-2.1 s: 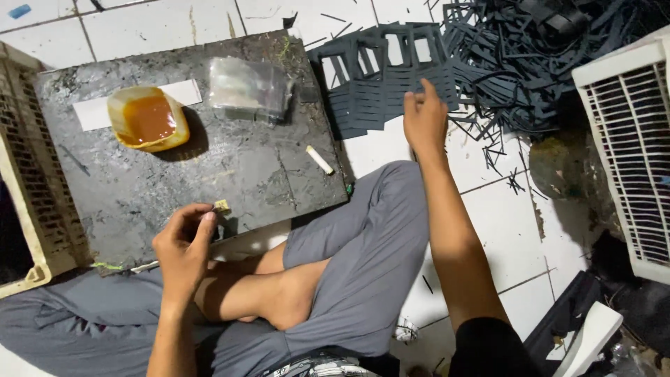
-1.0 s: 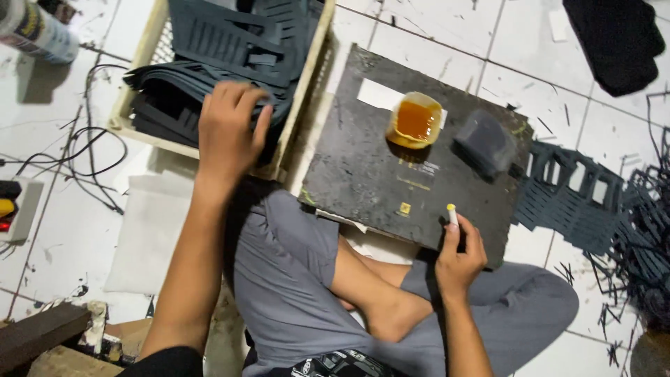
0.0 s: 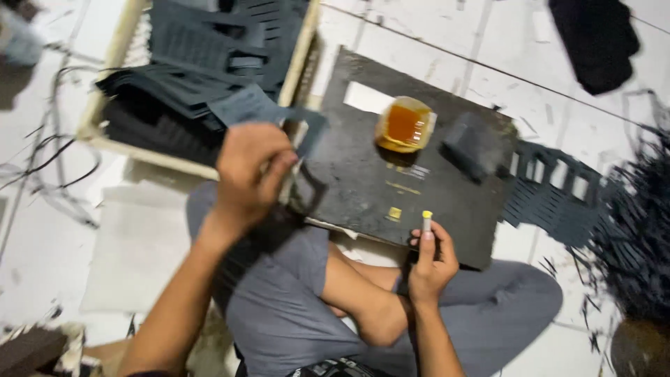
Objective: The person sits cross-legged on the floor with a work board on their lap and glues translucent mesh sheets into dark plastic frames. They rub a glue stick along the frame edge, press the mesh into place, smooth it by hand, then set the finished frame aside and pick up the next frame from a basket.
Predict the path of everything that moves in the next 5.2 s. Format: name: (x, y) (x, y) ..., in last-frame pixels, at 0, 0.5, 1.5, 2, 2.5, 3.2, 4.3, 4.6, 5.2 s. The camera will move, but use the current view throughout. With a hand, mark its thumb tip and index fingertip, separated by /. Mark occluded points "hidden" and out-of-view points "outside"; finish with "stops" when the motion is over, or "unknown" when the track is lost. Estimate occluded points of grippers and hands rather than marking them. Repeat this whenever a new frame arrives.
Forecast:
white glue applicator stick: (426, 223) (449, 227) (427, 138) (410, 114) (427, 137) (489, 181) (406, 189) (403, 200) (413, 213)
dark slotted frame with window: (267, 117) (378, 185) (383, 195) (381, 194) (378, 193) (383, 195) stops
left hand: (302, 151)/(294, 149) (378, 207)/(390, 176) (383, 197)/(389, 176) (379, 196)/(386, 174) (379, 196)/(386, 174) (374, 194)/(380, 174) (377, 192)/(382, 175) (377, 193)/(382, 175) (378, 197)/(381, 175)
right hand: (429, 233)/(427, 224) (452, 237)/(446, 226) (430, 146)/(432, 133) (412, 117)/(415, 111) (435, 141)/(435, 136) (506, 191)/(505, 182) (412, 193)/(409, 187) (409, 204)/(406, 199) (420, 220)/(418, 213)

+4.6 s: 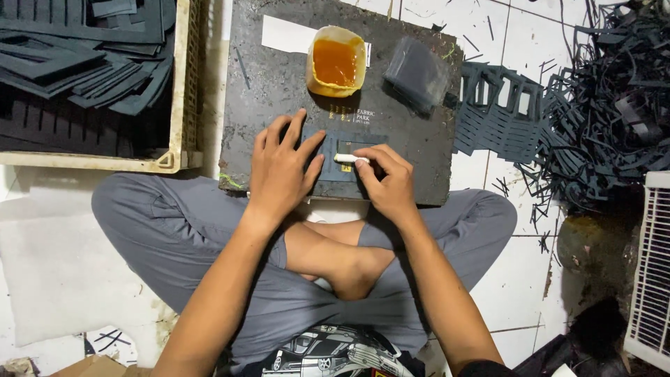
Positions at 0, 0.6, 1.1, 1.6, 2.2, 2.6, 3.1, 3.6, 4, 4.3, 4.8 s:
white glue applicator stick: (351, 158) (364, 170) (354, 180) (386, 179) (360, 178) (370, 181) (379, 181) (373, 179) (374, 178) (375, 180) (347, 179)
left hand: (321, 155)/(322, 134) (324, 160)/(322, 134) (324, 161)/(323, 132) (327, 161)/(326, 133) (326, 159)/(326, 132) (329, 168)/(327, 132) stops
right hand: (358, 161)/(354, 156) (373, 176)/(369, 169) (357, 186)/(356, 178) (387, 188)/(389, 181) (363, 189)/(363, 183) (372, 190)/(375, 183) (380, 189)/(382, 185) (375, 188)/(377, 183) (375, 190)/(375, 185) (377, 189)/(377, 183) (348, 188)/(349, 181)

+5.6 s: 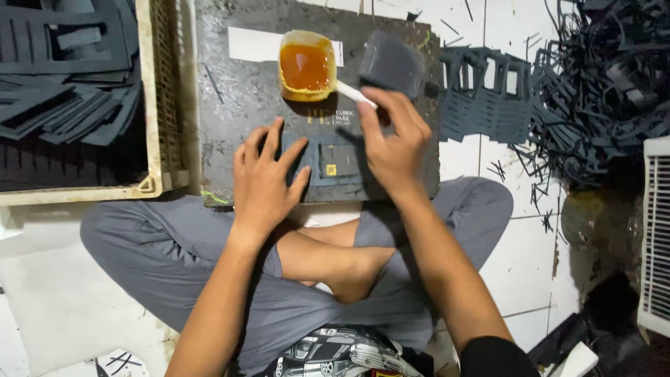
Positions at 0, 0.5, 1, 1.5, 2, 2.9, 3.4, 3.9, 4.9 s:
white glue applicator stick: (355, 94) (307, 61) (340, 78) (403, 80) (437, 67) (387, 142) (381, 142) (380, 150) (384, 160)
right hand: (361, 102)/(362, 92) (313, 60)/(316, 55) (361, 70)/(355, 77) (428, 69)/(408, 83) (458, 79)/(450, 65) (395, 148)/(396, 140) (388, 145)/(389, 139) (387, 150)/(386, 146) (393, 159)/(390, 157)

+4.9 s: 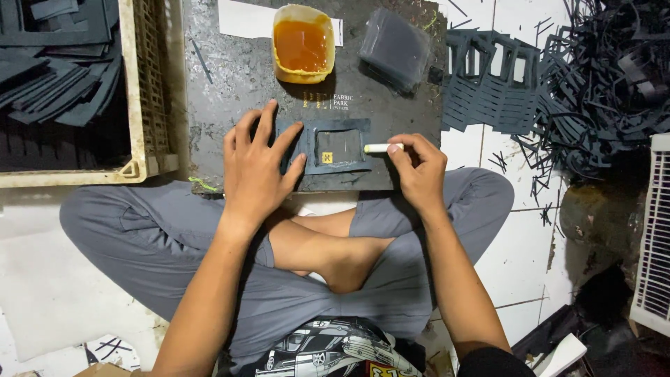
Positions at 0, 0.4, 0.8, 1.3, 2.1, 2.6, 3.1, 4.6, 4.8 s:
white glue applicator stick: (381, 148) (385, 140) (379, 133) (377, 145) (373, 139) (371, 137) (374, 153) (424, 157) (404, 150)
left hand: (301, 154)/(301, 125) (318, 159)/(315, 122) (354, 171)/(355, 128) (353, 170)/(355, 125) (349, 166)/(354, 123) (349, 167)/(353, 122) (348, 167)/(353, 121) (340, 144)/(361, 127) (328, 147)/(346, 125)
right hand: (390, 148)/(388, 145) (394, 140)/(393, 136) (388, 135)/(386, 129) (384, 145)/(381, 140) (384, 143)/(380, 138) (380, 139)/(375, 134) (385, 157)/(380, 151) (434, 162)/(435, 154) (415, 156)/(419, 148)

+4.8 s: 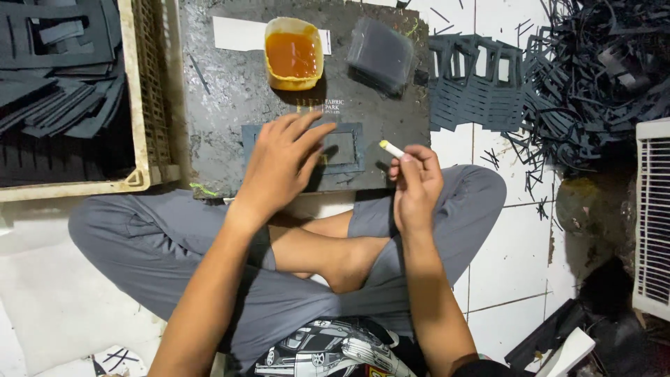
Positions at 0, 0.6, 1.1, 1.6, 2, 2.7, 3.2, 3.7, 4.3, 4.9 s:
white glue applicator stick: (395, 151) (290, 51) (303, 60) (311, 89) (380, 125) (316, 141) (336, 137) (315, 139) (345, 136) (342, 138)
dark slotted frame with window: (303, 150) (291, 158) (291, 158) (294, 156) (296, 154) stops
left hand: (320, 150)/(336, 128) (284, 167)/(283, 136) (283, 163)/(284, 137) (285, 159)/(286, 137) (286, 159)/(289, 133) (291, 158)/(289, 134) stops
right hand: (405, 156)/(409, 148) (295, 54)/(297, 43) (320, 50)/(320, 58) (319, 89)/(318, 87) (402, 124)/(392, 125) (321, 148)/(320, 137) (341, 147)/(339, 139) (322, 152)/(316, 142) (346, 151)/(342, 143) (350, 152)/(347, 145)

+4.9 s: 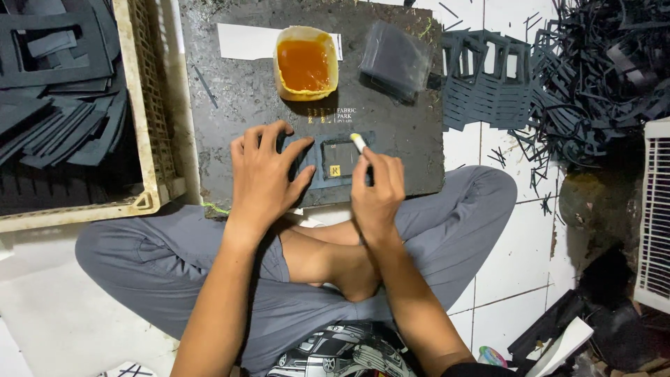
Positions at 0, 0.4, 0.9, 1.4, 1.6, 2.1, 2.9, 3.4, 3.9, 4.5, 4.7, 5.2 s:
white glue applicator stick: (359, 143) (376, 146) (389, 145) (382, 144) (368, 143) (400, 140) (431, 140) (433, 140) (436, 137) (438, 145) stops
translucent mesh sheet: hidden hidden hidden hidden hidden hidden hidden hidden hidden (425, 112) (375, 173) (356, 180)
left hand: (309, 169)/(310, 142) (309, 168)/(309, 141) (310, 169)/(310, 141) (310, 168)/(310, 142) (309, 169)/(309, 143) (309, 168)/(310, 142) (309, 166)/(311, 137) (308, 163)/(312, 134) (308, 161)/(312, 130) (300, 154)/(304, 137) (309, 168)/(316, 156) (333, 184)/(323, 186)
right hand: (366, 158)/(365, 151) (382, 155)/(383, 149) (410, 147)/(395, 147) (401, 145)/(393, 147) (387, 144)/(381, 143) (412, 147)/(412, 143) (430, 152)/(434, 137) (436, 152)/(437, 139) (436, 140)/(451, 127) (445, 99)/(447, 91) (406, 165)/(410, 152) (380, 176)/(379, 175)

